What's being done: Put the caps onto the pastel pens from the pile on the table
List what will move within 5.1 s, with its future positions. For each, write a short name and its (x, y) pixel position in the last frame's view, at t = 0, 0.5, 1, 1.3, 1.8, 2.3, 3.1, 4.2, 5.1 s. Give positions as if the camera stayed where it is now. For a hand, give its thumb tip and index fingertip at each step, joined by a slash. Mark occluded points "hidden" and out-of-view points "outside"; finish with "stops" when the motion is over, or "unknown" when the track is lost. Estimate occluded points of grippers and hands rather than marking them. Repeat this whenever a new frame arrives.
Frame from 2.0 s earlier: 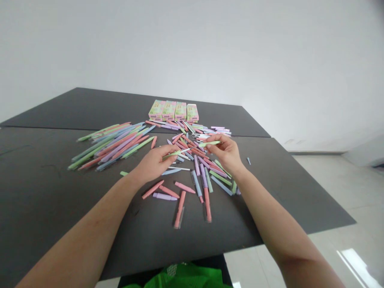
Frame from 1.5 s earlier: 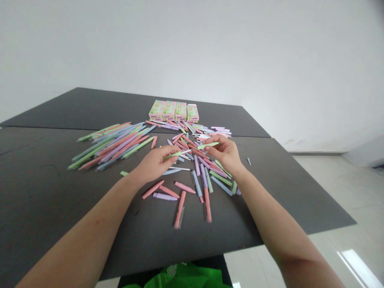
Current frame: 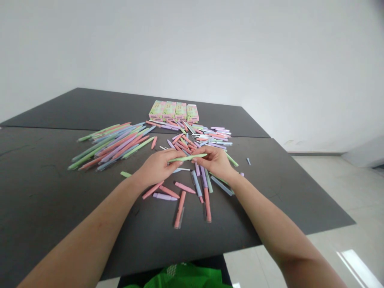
green pen barrel with refill: (181, 159) (182, 160) (181, 160) (180, 159) (178, 159) (178, 160) (178, 159) (150, 141) hidden
green pen tip section: (200, 155) (198, 157) (196, 158) (193, 159) (193, 158) (194, 159) (193, 158) (160, 132) hidden
left hand: (180, 162)/(188, 159) (181, 162)/(189, 159) (180, 162)/(187, 159) (180, 161)/(188, 157) (179, 162)/(186, 157) (179, 161)/(186, 158) (178, 161)/(186, 158) (147, 145)/(152, 137) (154, 147)/(161, 140)
right hand: (192, 163)/(194, 156) (191, 160)/(193, 158) (194, 166)/(194, 156) (194, 158)/(197, 167) (196, 161)/(198, 160) (195, 163)/(195, 157) (195, 163)/(194, 156) (204, 148)/(202, 150) (213, 144)/(212, 147)

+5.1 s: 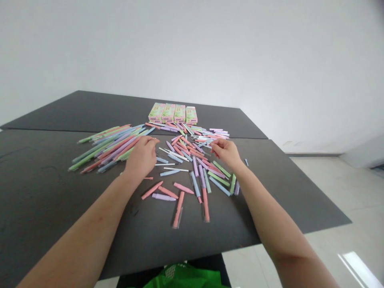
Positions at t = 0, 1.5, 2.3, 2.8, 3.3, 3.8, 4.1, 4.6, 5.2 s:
purple pen barrel: (202, 176) (192, 159) (177, 145) (175, 144) (177, 144) (176, 143) stops
left hand: (153, 148)/(160, 142) (190, 168)/(193, 165) (176, 153)/(177, 155) (174, 151)/(174, 156) (177, 153)/(178, 155) (178, 153)/(178, 155) (177, 152)/(178, 154) (176, 152)/(177, 152) (174, 152)/(174, 149)
right hand: (211, 145)/(210, 148) (194, 157)/(195, 157) (213, 150)/(209, 150) (204, 156)/(200, 156) (209, 155)/(207, 157) (212, 149)/(207, 146) (208, 152)/(204, 152) (243, 135)/(241, 134) (229, 136)/(227, 132)

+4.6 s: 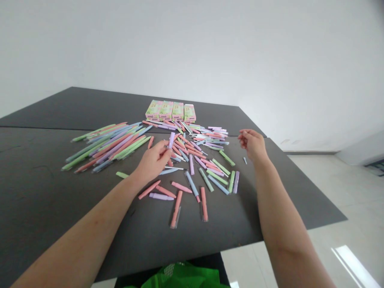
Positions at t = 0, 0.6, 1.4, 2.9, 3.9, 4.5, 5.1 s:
purple pen barrel: (171, 142) (170, 142) (171, 144) (154, 134) (158, 136) stops
left hand: (173, 151)/(174, 151) (172, 151)/(172, 147) (172, 152)/(171, 150) (154, 140)/(155, 138) (157, 142)/(157, 140) stops
right hand: (242, 133)/(240, 133) (227, 134)/(225, 131) (217, 151)/(209, 149) (202, 143)/(198, 144) (204, 150)/(195, 146) (186, 140)/(179, 138) (191, 146)/(183, 142)

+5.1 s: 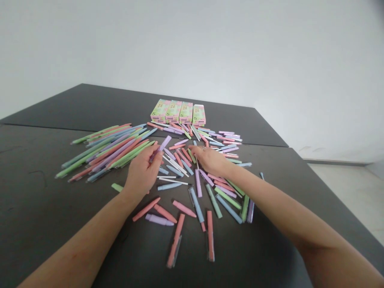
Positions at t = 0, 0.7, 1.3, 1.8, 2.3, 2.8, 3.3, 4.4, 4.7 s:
right hand: (199, 155)/(190, 149) (211, 154)/(203, 151) (234, 135)/(230, 134) (226, 151)/(220, 147) (221, 137)/(215, 137) (181, 133)/(176, 133) (196, 150)/(185, 147) (206, 146)/(203, 149) (204, 145)/(199, 148)

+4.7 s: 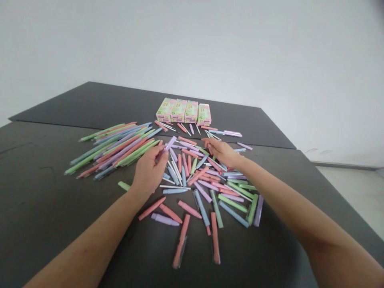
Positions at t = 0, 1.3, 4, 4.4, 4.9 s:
purple pen barrel: (169, 145) (178, 160) hidden hidden hidden
left hand: (166, 153)/(167, 148) (176, 163)/(181, 159) (147, 270)/(171, 265) (179, 163)/(183, 161) (183, 165)/(187, 164)
right hand: (209, 145)/(205, 148) (213, 155)/(207, 159) (211, 159)/(205, 155) (202, 159)/(200, 161) (191, 167)/(186, 168)

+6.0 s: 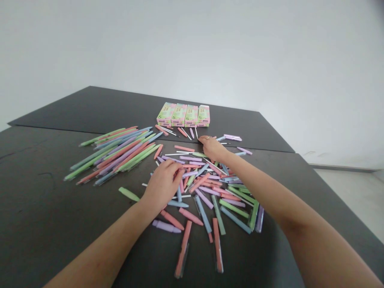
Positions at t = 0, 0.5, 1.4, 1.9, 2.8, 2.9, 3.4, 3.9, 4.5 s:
left hand: (182, 170)/(185, 170) (182, 172)/(185, 174) (183, 171)/(187, 170) (183, 170)/(186, 169) (181, 166)/(185, 164) (183, 166)/(187, 164) (189, 170)/(192, 161) (187, 167)/(190, 167) (188, 169)/(187, 172)
right hand: (206, 147)/(199, 143) (175, 133)/(167, 127) (195, 152)/(191, 150) (196, 145)/(195, 147) (201, 158)/(201, 157) (204, 166)/(203, 164) (198, 171)/(202, 175) (210, 173)/(207, 175) (209, 175)/(207, 177)

